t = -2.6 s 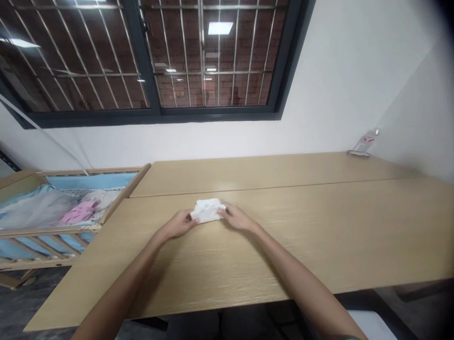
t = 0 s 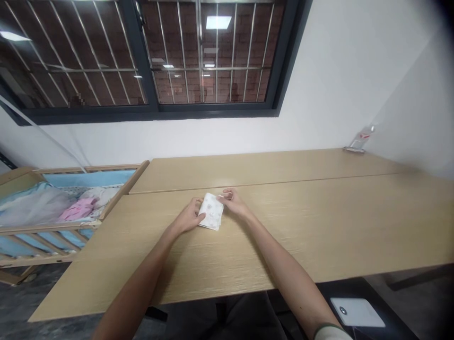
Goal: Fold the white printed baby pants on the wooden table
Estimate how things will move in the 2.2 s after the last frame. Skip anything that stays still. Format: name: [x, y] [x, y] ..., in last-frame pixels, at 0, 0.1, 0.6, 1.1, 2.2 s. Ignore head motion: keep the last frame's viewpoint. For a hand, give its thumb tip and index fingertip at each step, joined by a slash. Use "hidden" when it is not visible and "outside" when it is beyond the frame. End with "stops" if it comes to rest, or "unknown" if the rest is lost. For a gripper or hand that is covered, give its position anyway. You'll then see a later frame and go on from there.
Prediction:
left hand: [205, 214]/[203, 202] [205, 216]/[203, 204] [206, 218]/[203, 211] [228, 242]/[216, 226] [202, 217]/[192, 218]
right hand: [217, 197]/[223, 192] [216, 201]/[221, 194] [216, 203]/[219, 197] [206, 213]/[199, 202] [214, 199]/[214, 192]

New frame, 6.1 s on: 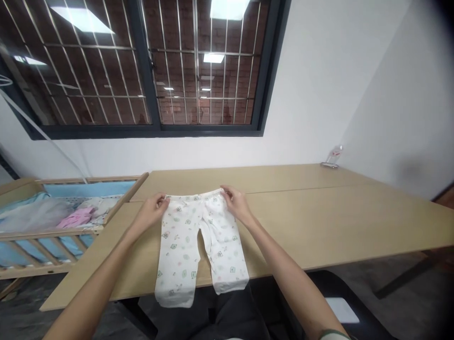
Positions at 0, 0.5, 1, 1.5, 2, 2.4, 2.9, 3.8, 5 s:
white printed baby pants: [199, 224] [205, 222] [202, 224] [200, 224] [200, 224] [198, 226] [189, 238] [188, 226] [191, 228]
left hand: [170, 199]/[167, 205] [183, 203]/[184, 204] [188, 199]/[187, 198] [252, 256]/[245, 257] [250, 254]/[247, 263] [217, 243]/[221, 263] [176, 270]/[170, 291] [189, 289]/[188, 266] [189, 282]/[193, 264]
right hand: [223, 192]/[220, 187] [223, 198]/[221, 199] [221, 196]/[220, 197] [220, 195]/[219, 197] [219, 198]/[220, 195] [209, 188]/[210, 186] [185, 197]/[184, 193] [171, 261]/[161, 248] [197, 256]/[191, 250]

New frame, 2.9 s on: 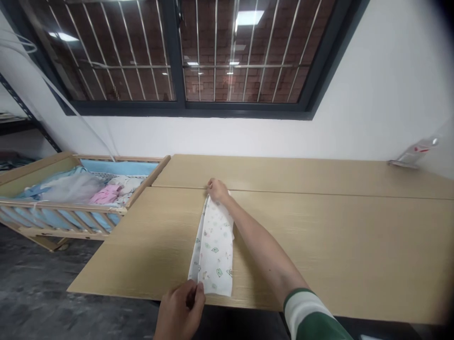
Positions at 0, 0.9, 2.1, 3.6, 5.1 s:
white printed baby pants: [215, 241] [215, 229] [220, 233] [230, 224] [226, 226]
left hand: [201, 283]/[194, 307] [214, 305]/[215, 281] [216, 302]/[221, 281] [225, 211]/[224, 205] [226, 256]/[224, 239]
right hand: [210, 190]/[208, 185] [196, 273]/[184, 251] [228, 275]/[220, 263] [236, 202]/[235, 198] [219, 214]/[214, 200]

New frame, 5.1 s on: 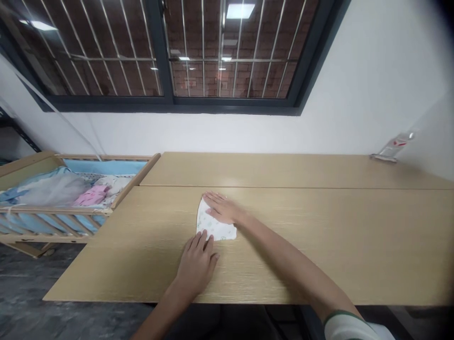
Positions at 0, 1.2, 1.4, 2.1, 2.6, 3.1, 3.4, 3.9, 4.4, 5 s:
white printed baby pants: [214, 223] [218, 209] [218, 211] [217, 208] [217, 209] [217, 208] [219, 205] [219, 210] [219, 213] [218, 208]
left hand: [214, 253]/[212, 236] [208, 205]/[205, 207] [207, 204]/[204, 205] [223, 217]/[216, 199] [219, 217]/[211, 200] [215, 221]/[215, 204] [208, 208]/[211, 203] [212, 209]/[207, 203] [211, 215]/[209, 210] [234, 244]/[235, 231]
right hand: [207, 211]/[203, 197] [228, 204]/[227, 203] [228, 203]/[230, 198] [213, 214]/[214, 199] [220, 217]/[223, 198] [223, 220]/[221, 200] [228, 208]/[226, 196] [223, 195]/[231, 188] [224, 198]/[228, 194] [212, 227]/[200, 217]

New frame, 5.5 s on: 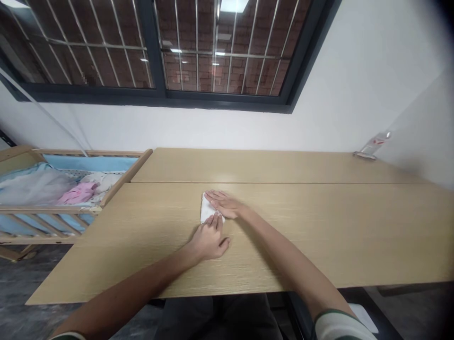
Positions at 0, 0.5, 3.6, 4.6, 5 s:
white printed baby pants: [211, 209] [212, 208] outside [210, 229] [211, 214]
left hand: [228, 238]/[223, 217] [226, 230]/[224, 217] outside/[14, 309] [184, 195]/[185, 201] [189, 189]/[189, 192]
right hand: [211, 205]/[204, 195] [212, 196]/[209, 187] [141, 324]/[128, 314] [238, 196]/[232, 196] [235, 188]/[231, 189]

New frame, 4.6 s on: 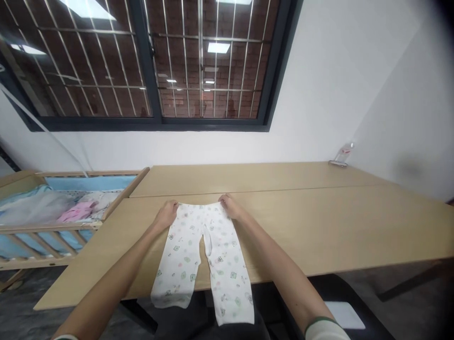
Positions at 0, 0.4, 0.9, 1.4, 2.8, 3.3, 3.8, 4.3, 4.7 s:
white printed baby pants: [201, 233] [203, 221] [201, 223] [200, 224] [187, 239] [185, 226] [187, 234] [197, 232] [200, 231]
left hand: [178, 204]/[178, 210] [182, 200]/[183, 202] [191, 192]/[190, 195] [255, 267]/[249, 264] [163, 270]/[158, 281] [182, 288]/[183, 273] [181, 292]/[184, 273] [199, 283]/[200, 268] [204, 282]/[206, 267]
right hand: [225, 202]/[219, 203] [223, 197]/[220, 198] [222, 191]/[221, 190] [219, 193]/[220, 195] [179, 193]/[181, 191] [167, 275]/[151, 258] [182, 216]/[179, 206] [195, 206]/[189, 200] [204, 216]/[199, 212]

